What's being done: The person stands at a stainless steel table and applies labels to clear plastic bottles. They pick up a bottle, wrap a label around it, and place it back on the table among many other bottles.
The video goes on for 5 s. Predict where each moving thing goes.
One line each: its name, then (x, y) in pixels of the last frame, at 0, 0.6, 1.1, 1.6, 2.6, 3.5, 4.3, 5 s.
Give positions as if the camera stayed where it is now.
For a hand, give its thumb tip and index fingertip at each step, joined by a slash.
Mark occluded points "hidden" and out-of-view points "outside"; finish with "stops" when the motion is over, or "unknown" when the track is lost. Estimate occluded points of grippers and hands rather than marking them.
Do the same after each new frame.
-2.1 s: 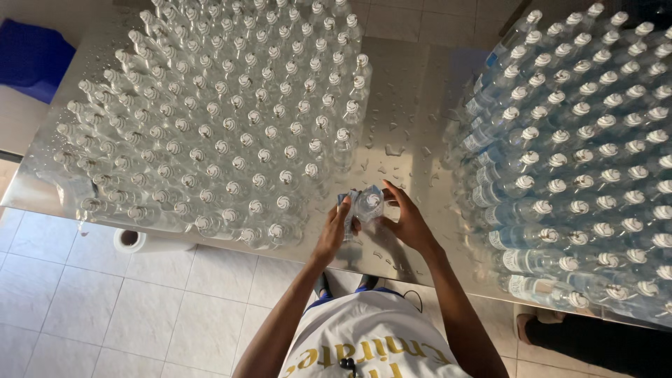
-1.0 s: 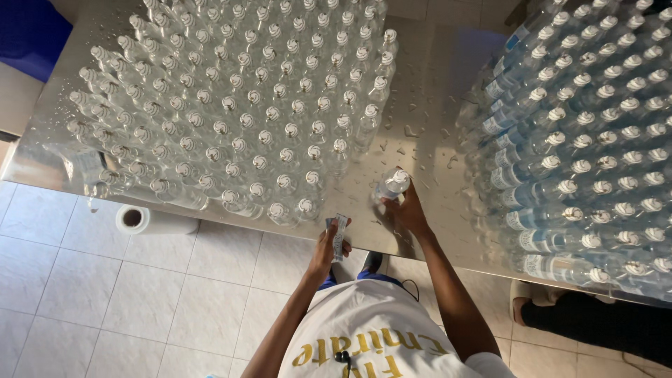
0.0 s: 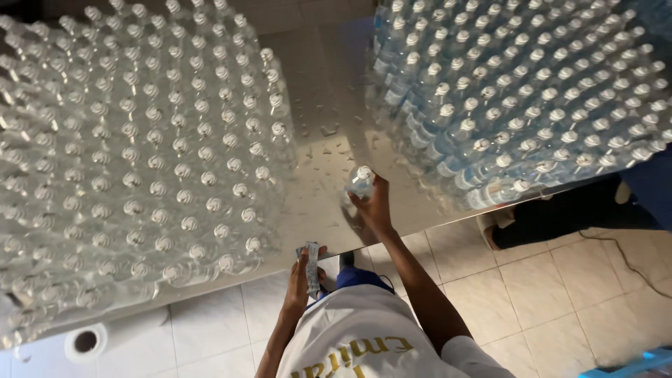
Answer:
stack of bottle labels: (311, 268) (323, 249) (311, 248) (319, 236) (311, 252) (296, 204) (296, 206) (297, 251)
clear bottle with white cap: (361, 183) (401, 107) stops
clear bottle with white cap: (281, 142) (281, 142) (281, 144) (319, 183) (320, 180) (320, 180) (319, 183) (318, 188)
blue and white sleeve label: (359, 189) (395, 115) stops
blue and white sleeve label: hidden hidden hidden hidden (316, 238) (318, 177) (317, 186) (315, 193)
left hand: (304, 252)/(324, 249) (315, 233)/(337, 234) (294, 237)/(312, 227) (302, 221)/(327, 212) (306, 230)/(325, 247) (281, 187)/(318, 205) (280, 192)/(300, 186) (284, 234)/(304, 228)
right hand: (348, 193)/(367, 172) (388, 115)/(414, 106) (280, 160)/(291, 133) (312, 195)/(319, 171) (325, 229)/(320, 225) (325, 168)/(323, 160) (322, 197)/(319, 164) (313, 202)/(316, 170)

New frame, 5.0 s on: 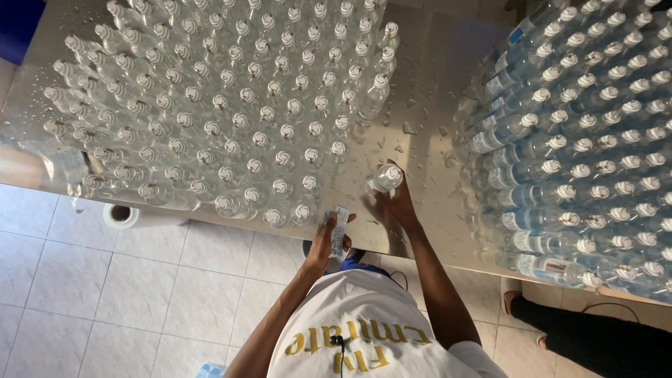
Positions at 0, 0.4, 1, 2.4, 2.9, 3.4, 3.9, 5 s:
stack of bottle labels: (338, 231) (332, 236) (336, 239) (347, 231) (365, 239) (362, 243) (353, 218) (381, 188)
clear bottle with white cap: (384, 181) (383, 180) (389, 180) (506, 152) stops
clear bottle with white cap: (335, 160) (335, 160) (335, 160) (362, 170) (398, 183) stops
blue and white sleeve label: (379, 185) (376, 184) (382, 185) (487, 158) stops
blue and white sleeve label: hidden hidden hidden hidden hidden (374, 234) (393, 193) (410, 175)
left hand: (334, 210)/(353, 211) (326, 220)/(345, 222) (334, 222)/(351, 225) (336, 210)/(363, 212) (368, 213)/(384, 240) (369, 219)/(380, 244) (347, 194)/(369, 199) (379, 165)/(402, 191)
right hand: (372, 192)/(389, 161) (369, 192)/(385, 162) (371, 189)/(397, 167) (351, 183)/(367, 155) (391, 216)/(403, 200) (382, 230)/(386, 213) (409, 187)/(404, 174) (434, 177)/(422, 166)

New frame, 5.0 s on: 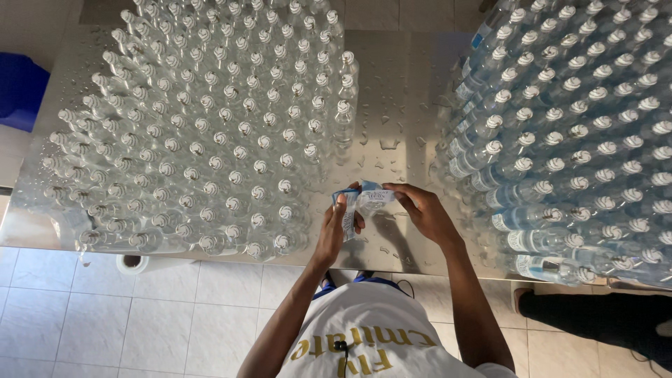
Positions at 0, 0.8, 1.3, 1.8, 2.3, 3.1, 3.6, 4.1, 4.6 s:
stack of bottle labels: (346, 213) (342, 215) (350, 215) (353, 210) (352, 208) (357, 203) (355, 201) (346, 205) (336, 227)
blue and white sleeve label: (374, 196) (368, 195) (356, 189) (365, 190) (362, 193) (361, 205) (360, 203) (363, 202) (361, 210)
left hand: (340, 191)/(368, 213) (337, 198)/(365, 207) (349, 205)/(364, 198) (350, 193)/(367, 206) (350, 188)/(368, 199) (362, 194)/(364, 190) (357, 193)/(357, 187) (347, 191)/(361, 188) (329, 213)/(344, 208)
right hand: (398, 195)/(385, 186) (390, 186)/(374, 176) (392, 185)/(372, 180) (384, 186)/(377, 186) (383, 187)/(386, 194) (381, 202)/(379, 204) (379, 213)/(382, 199) (374, 212)/(371, 182) (366, 216)/(379, 181)

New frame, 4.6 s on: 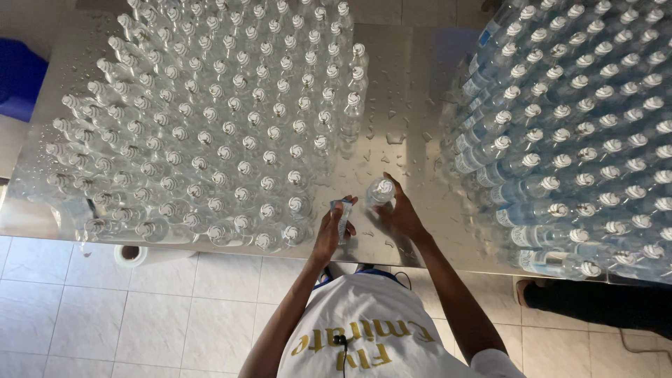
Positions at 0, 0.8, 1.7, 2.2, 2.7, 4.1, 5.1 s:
stack of bottle labels: (342, 218) (336, 232) (339, 240) (333, 250) (347, 246) (341, 254) (336, 212)
clear bottle with white cap: (380, 193) (378, 195) (481, 177) stops
clear bottle with white cap: (351, 114) (351, 114) (351, 114) (351, 121) (379, 196) stops
blue and white sleeve label: (376, 197) (374, 200) (465, 183) stops
blue and white sleeve label: hidden hidden hidden hidden hidden (350, 242) (371, 185)
left hand: (336, 204)/(350, 200) (332, 217)/(346, 215) (334, 222)/(347, 222) (319, 226)/(348, 222) (344, 217)/(372, 231) (338, 222)/(361, 249) (320, 200)/(348, 192)
right hand: (373, 208)/(386, 173) (362, 206)/(384, 185) (450, 183)/(495, 187) (341, 137)/(358, 115) (364, 209)/(387, 186) (357, 235)/(358, 220) (388, 178)/(382, 172)

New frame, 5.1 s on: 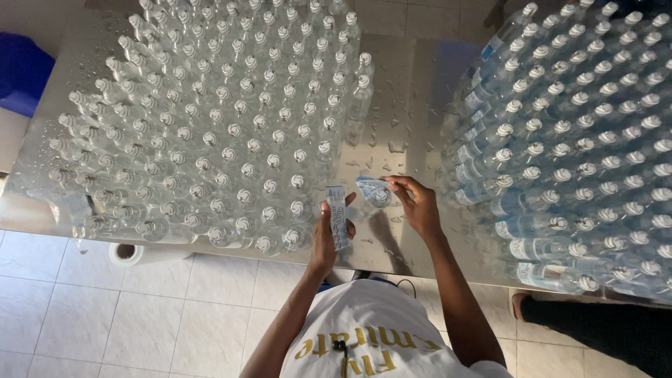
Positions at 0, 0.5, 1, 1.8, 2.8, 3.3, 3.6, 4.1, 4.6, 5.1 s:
stack of bottle labels: (337, 217) (351, 201) (361, 197) (364, 194) (340, 221) (333, 233) (335, 235) (345, 237) (357, 241) (334, 248)
clear bottle with white cap: (378, 196) (378, 196) (378, 196) (382, 196) (376, 201) (375, 200) (376, 201) (408, 214) (506, 208) (501, 205)
blue and white sleeve label: (374, 191) (382, 185) (382, 191) (384, 192) (372, 204) (368, 206) (371, 207) (401, 218) (490, 212) (483, 209)
left hand: (322, 205)/(350, 198) (337, 187)/(364, 188) (354, 185)/(373, 202) (361, 185)/(373, 205) (333, 212)/(349, 212) (325, 222)/(342, 222) (327, 223)/(345, 224) (337, 222)/(359, 228) (348, 222)/(373, 237) (320, 231)/(345, 230)
right hand: (390, 185)/(385, 178) (399, 185)/(390, 176) (398, 202)/(389, 193) (403, 202)/(394, 188) (371, 216)/(389, 175) (359, 216)/(382, 186) (365, 219)/(381, 192) (394, 218)/(421, 202) (485, 215)/(528, 215) (331, 186)/(344, 159)

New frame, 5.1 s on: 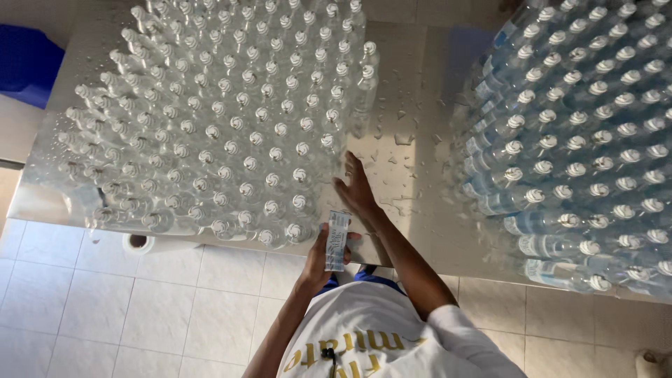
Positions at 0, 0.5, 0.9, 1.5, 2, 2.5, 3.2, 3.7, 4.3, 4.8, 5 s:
stack of bottle labels: (337, 242) (347, 248) (365, 259) (352, 261) (350, 255) (345, 243) (343, 214) (358, 215) (359, 201) (344, 220) (342, 226)
clear bottle with white cap: (328, 153) (369, 201) (381, 203) stops
blue and white sleeve label: hidden hidden (375, 249) (362, 252) (360, 244) (371, 228) (391, 197) (381, 200) (378, 206) stops
left hand: (322, 225)/(348, 224) (339, 222)/(373, 243) (369, 240)/(377, 265) (359, 234)/(376, 259) (350, 233)/(370, 254) (340, 220)/(361, 241) (328, 202)/(362, 200) (351, 205)/(377, 233) (353, 190)/(366, 219) (334, 206)/(357, 208) (332, 212)/(356, 212)
right hand: (334, 180)/(348, 152) (355, 211)/(377, 191) (377, 255)/(384, 228) (371, 247)/(376, 235) (373, 239)/(374, 232) (384, 225)/(387, 217) (401, 191)/(399, 179) (389, 188)/(377, 173) (379, 214)/(384, 178) (370, 223)/(377, 194) (373, 224)/(379, 196)

